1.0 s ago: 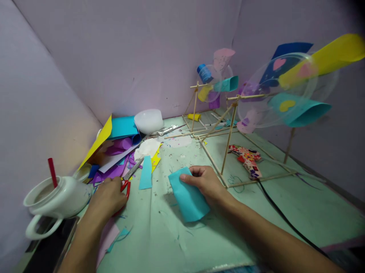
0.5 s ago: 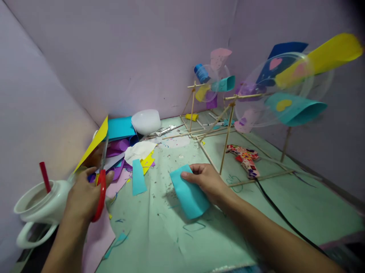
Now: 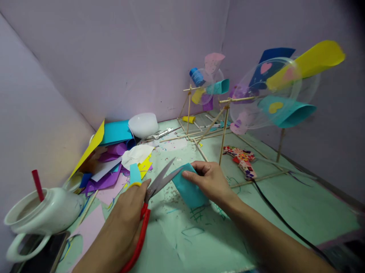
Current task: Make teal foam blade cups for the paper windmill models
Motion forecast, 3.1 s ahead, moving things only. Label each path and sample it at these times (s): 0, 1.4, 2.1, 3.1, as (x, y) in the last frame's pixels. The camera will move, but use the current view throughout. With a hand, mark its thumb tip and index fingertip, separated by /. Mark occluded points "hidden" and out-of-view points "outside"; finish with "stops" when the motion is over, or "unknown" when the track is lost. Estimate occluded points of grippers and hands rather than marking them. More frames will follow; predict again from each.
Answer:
right hand: (182, 173)/(182, 176) (179, 181)/(179, 184) stops

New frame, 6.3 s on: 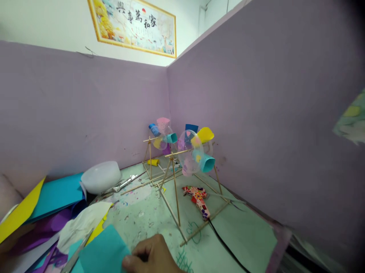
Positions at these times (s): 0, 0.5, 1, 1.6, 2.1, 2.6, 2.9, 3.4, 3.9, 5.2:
teal foam tube: (106, 255) (104, 263) outside outside outside outside outside outside outside outside
right hand: (125, 269)/(132, 269) (127, 269)/outside outside outside outside/(110, 250) outside/(106, 267) outside/(114, 271) outside outside/(119, 261) outside

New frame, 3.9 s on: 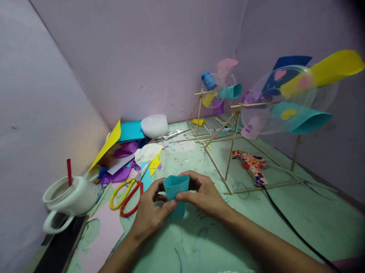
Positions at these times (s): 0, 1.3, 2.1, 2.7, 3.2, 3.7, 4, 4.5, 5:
teal foam tube: (177, 195) (180, 200) (180, 197) (189, 184) (190, 179) stops
scissors with red and yellow handles: (137, 180) (137, 180) (137, 180) (137, 178) (134, 175) (157, 191) stops
left hand: (178, 199)/(174, 184) (169, 190)/(171, 193) (159, 180)/(162, 191) (134, 192)/(133, 181) (141, 178)/(140, 179) (154, 198)/(159, 174) (152, 199)/(159, 176) (151, 199)/(159, 179) unknown
right hand: (175, 197)/(177, 180) (177, 188)/(181, 195) (176, 189)/(177, 191) (186, 176)/(185, 176) (187, 173)/(187, 175) (188, 175)/(186, 176) (188, 177)/(183, 178) (189, 177)/(188, 181) (189, 179)/(185, 181)

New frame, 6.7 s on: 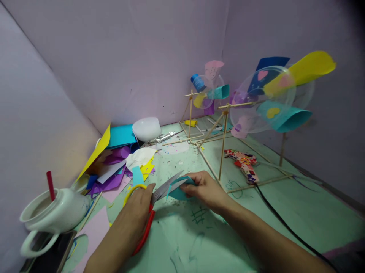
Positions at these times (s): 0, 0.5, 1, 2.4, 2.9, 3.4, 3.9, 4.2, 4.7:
teal foam tube: (181, 190) (180, 190) (180, 189) (168, 190) (168, 190) (165, 199) (173, 189) stops
scissors with red and yellow handles: hidden (154, 199) (155, 199) (122, 189) stops
right hand: (181, 189)/(179, 193) (180, 191)/(181, 194) (180, 190)/(183, 194) (175, 189)/(163, 177) (187, 184)/(176, 175) (171, 212)/(169, 208) (178, 177)/(181, 184) (175, 194)/(176, 190) (173, 191)/(177, 186)

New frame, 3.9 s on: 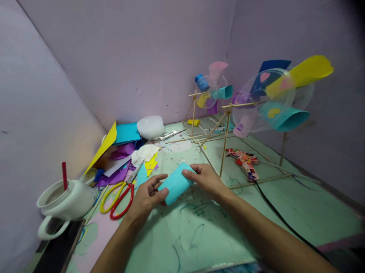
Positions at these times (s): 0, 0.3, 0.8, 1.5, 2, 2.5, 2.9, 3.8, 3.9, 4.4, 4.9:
teal foam tube: (176, 183) (174, 183) (175, 185) (172, 168) (179, 172) (169, 192) (173, 201) (108, 173) (108, 173) (147, 185) (162, 179)
flat teal foam strip: (142, 177) (142, 177) (142, 177) (142, 177) (142, 177) (142, 177) (142, 177) (138, 178) (139, 178) (173, 188) (179, 192)
left hand: (169, 188)/(168, 176) (167, 185)/(168, 182) (172, 189)/(169, 181) (161, 185)/(159, 181) (164, 191)/(163, 182) (175, 202)/(166, 180) (171, 211)/(172, 188) (113, 176)/(108, 163) (115, 175)/(109, 160) (143, 192)/(153, 178) (133, 183)/(125, 167)
right hand: (181, 172)/(184, 179) (179, 186)/(179, 184) (177, 184)/(180, 180) (186, 166)/(185, 168) (182, 181)/(188, 181) (179, 189)/(176, 188) (184, 167)/(186, 163) (136, 190)/(146, 181) (143, 186)/(148, 186) (176, 185)/(180, 169) (174, 182)/(170, 169)

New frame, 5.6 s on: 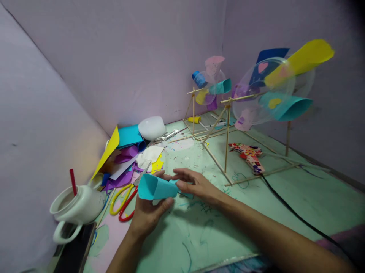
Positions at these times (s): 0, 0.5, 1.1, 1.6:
teal foam tube: (157, 187) (178, 183) (181, 182) (177, 187)
left hand: (173, 196)/(163, 175) (187, 195)/(182, 183) (181, 188)/(179, 192) (174, 183)/(171, 189)
right hand: (176, 184)/(171, 173) (177, 191)/(173, 166) (178, 181)/(178, 177) (177, 187)/(171, 179)

